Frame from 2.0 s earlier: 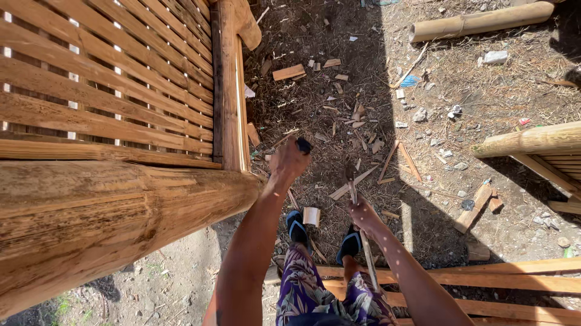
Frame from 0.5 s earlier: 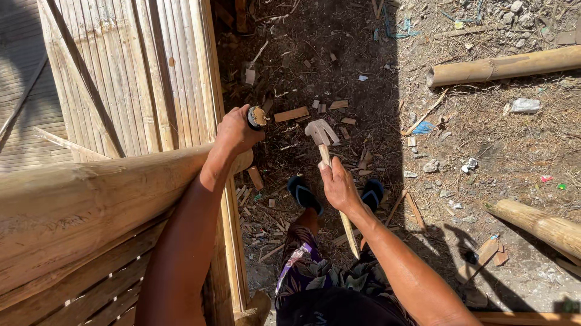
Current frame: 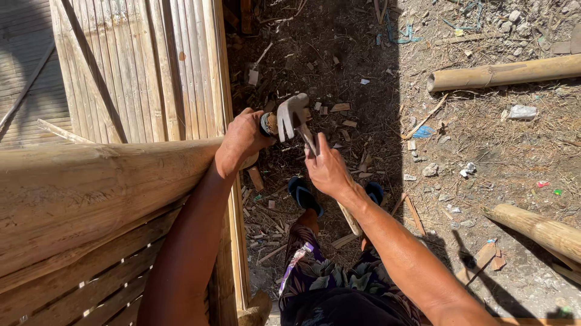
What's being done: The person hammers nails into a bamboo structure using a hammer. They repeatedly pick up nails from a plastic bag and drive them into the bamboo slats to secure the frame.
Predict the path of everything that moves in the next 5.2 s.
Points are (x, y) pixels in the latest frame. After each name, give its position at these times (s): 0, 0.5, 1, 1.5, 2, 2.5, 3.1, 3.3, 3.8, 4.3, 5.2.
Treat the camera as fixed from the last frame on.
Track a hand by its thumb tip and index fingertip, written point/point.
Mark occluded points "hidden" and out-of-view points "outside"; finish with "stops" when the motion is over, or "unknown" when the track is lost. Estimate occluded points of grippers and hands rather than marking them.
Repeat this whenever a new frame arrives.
claw hammer with wooden handle: (313, 149) (322, 160) (334, 169) (317, 161) (335, 173) (348, 199) (308, 182) (364, 180) (348, 198) (344, 205) (338, 196)
chisel with black taped handle: (267, 125) (258, 107) (280, 117) (286, 127) (294, 123) (285, 166) (270, 156) (272, 157) (275, 156) (283, 155) (281, 153)
left hand: (273, 141)/(264, 114) (267, 130)/(249, 101) (285, 134)/(279, 110) (284, 140)/(277, 113) (298, 137)/(288, 125) (291, 175)/(293, 153) (286, 162)/(282, 145) (282, 163)/(277, 145) (288, 148)/(286, 135) (294, 165)/(295, 143) (288, 153)/(290, 145)
right hand: (308, 153)/(310, 145) (317, 164)/(319, 159) (328, 165)/(329, 163) (313, 157)/(314, 156) (326, 171)/(328, 165) (338, 193)/(341, 191) (318, 187)/(320, 186) (332, 179)/(336, 179) (341, 195)/(345, 191) (336, 202)/(338, 202) (320, 182)/(318, 184)

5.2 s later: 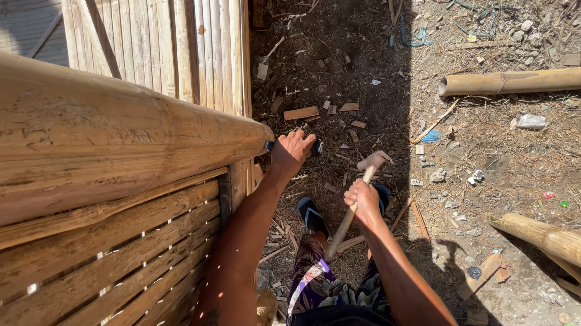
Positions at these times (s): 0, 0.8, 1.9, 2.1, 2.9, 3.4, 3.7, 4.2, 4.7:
claw hammer with wooden handle: (357, 195) (380, 214) outside outside outside outside outside outside outside
chisel with black taped handle: (300, 146) (306, 226) outside outside hidden hidden (132, 322) stops
left hand: (306, 146)/(309, 138) (310, 236)/(295, 218) outside outside (170, 232)/(175, 230) (167, 231)/(173, 229) (159, 239)/(160, 227) (186, 220)/(192, 219) (170, 224)/(173, 219)
right hand: (338, 179)/(335, 181) (354, 217)/(360, 216) outside outside outside outside outside outside outside

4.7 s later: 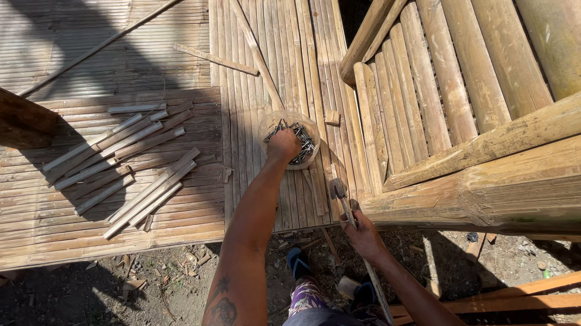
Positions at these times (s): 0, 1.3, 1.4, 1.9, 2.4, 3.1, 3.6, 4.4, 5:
claw hammer with wooden handle: (357, 234) (459, 258) (468, 251) (457, 171) (410, 109) (424, 70) (429, 66) (450, 57) (400, 90)
handful of metal nails: hidden (501, 235) (484, 212) (425, 86) hidden hidden hidden hidden hidden
left hand: (293, 136)/(290, 137) (518, 249)/(506, 232) (499, 219)/(487, 203) (426, 90)/(421, 90) (377, 47)/(374, 52) (356, 62)/(356, 69) (358, 61)/(357, 66) (357, 66)/(354, 69) (351, 72)/(348, 72)
right hand: (344, 221)/(342, 220) (434, 248)/(426, 240) (447, 237)/(439, 230) (446, 156)/(440, 158) (400, 99)/(399, 105) (422, 69)/(416, 71) (423, 64)/(417, 67) (441, 59)/(437, 61) (397, 86)/(396, 91)

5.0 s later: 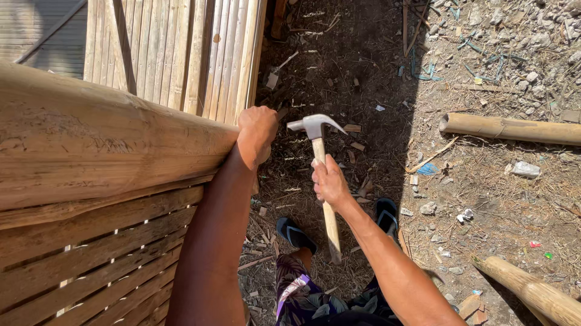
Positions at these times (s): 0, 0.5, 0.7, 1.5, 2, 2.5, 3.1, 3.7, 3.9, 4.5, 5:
claw hammer with wooden handle: (322, 172) (378, 148) (294, 183) (290, 180) (302, 172) (321, 163) (329, 206) (313, 205) (370, 202) (310, 203) (336, 206)
handful of metal nails: hidden hidden hidden (252, 158) (261, 180) (259, 191) hidden hidden hidden hidden hidden
left hand: (265, 128)/(265, 125) (267, 98)/(273, 95) (270, 101)/(279, 90) (249, 169)/(255, 153) (258, 190)/(263, 176) (264, 197)/(258, 182) (277, 137)/(272, 143) (273, 135)/(276, 132) (266, 138)/(276, 132) (258, 179)/(262, 168) (249, 206)/(248, 189)
right hand: (319, 167)/(317, 172) (367, 145)/(358, 149) (308, 162)/(303, 163) (306, 162)/(304, 165) (301, 157)/(299, 164) (308, 156)/(306, 159) (327, 191)/(322, 196) (320, 195)/(315, 195) (357, 196)/(349, 197) (312, 191)/(308, 192) (333, 191)/(326, 191)

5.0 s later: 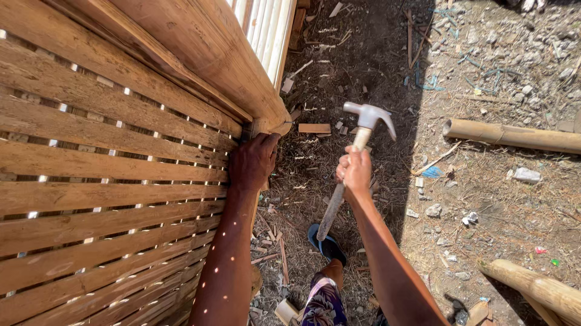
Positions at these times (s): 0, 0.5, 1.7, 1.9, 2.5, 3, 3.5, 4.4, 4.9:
claw hammer with wooden handle: (352, 161) (395, 159) (316, 172) (302, 200) (333, 300) outside outside outside outside
handful of metal nails: hidden hidden hidden hidden (278, 252) (267, 261) (269, 259) hidden hidden
left hand: (276, 150)/(277, 134) (278, 147)/(273, 145) (282, 153)/(275, 145) (280, 157)/(277, 133) (280, 252)/(283, 250) (263, 274)/(256, 268) (259, 273)/(260, 269) (256, 269)/(257, 266) (258, 258)/(256, 256)
right hand: (350, 147)/(343, 149) (378, 151)/(371, 152) (317, 163)/(313, 163) (300, 185)/(297, 193) (326, 281)/(329, 288) (321, 318)/(324, 325) (324, 325)/outside (300, 323)/(296, 325) outside

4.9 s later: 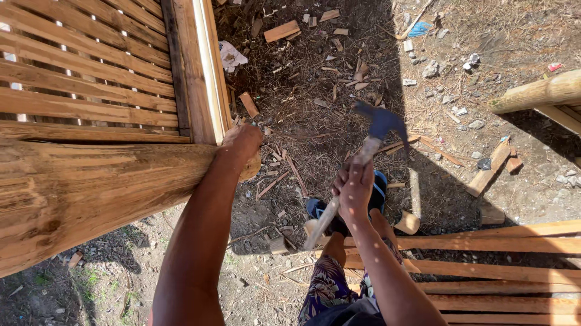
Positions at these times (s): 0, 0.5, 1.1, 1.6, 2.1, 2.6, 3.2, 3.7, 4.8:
claw hammer with wooden handle: (359, 165) (298, 194) (359, 167) (365, 170) (301, 186) (276, 186) (308, 173) (315, 175) (279, 238)
left hand: (258, 148)/(255, 146) (257, 143)/(255, 146) (264, 174)/(268, 166) (240, 182)/(218, 180) (236, 179)/(209, 175) (237, 181)/(216, 180) (235, 183)/(210, 177) (240, 185)/(214, 180) (206, 203)/(147, 161)
right hand: (341, 162)/(337, 169) (300, 183)/(297, 188) (344, 160)/(335, 168) (355, 168)/(345, 170) (299, 174)/(295, 178) (280, 174)/(277, 182) (299, 166)/(297, 173) (307, 164)/(301, 170) (270, 240)/(269, 223)

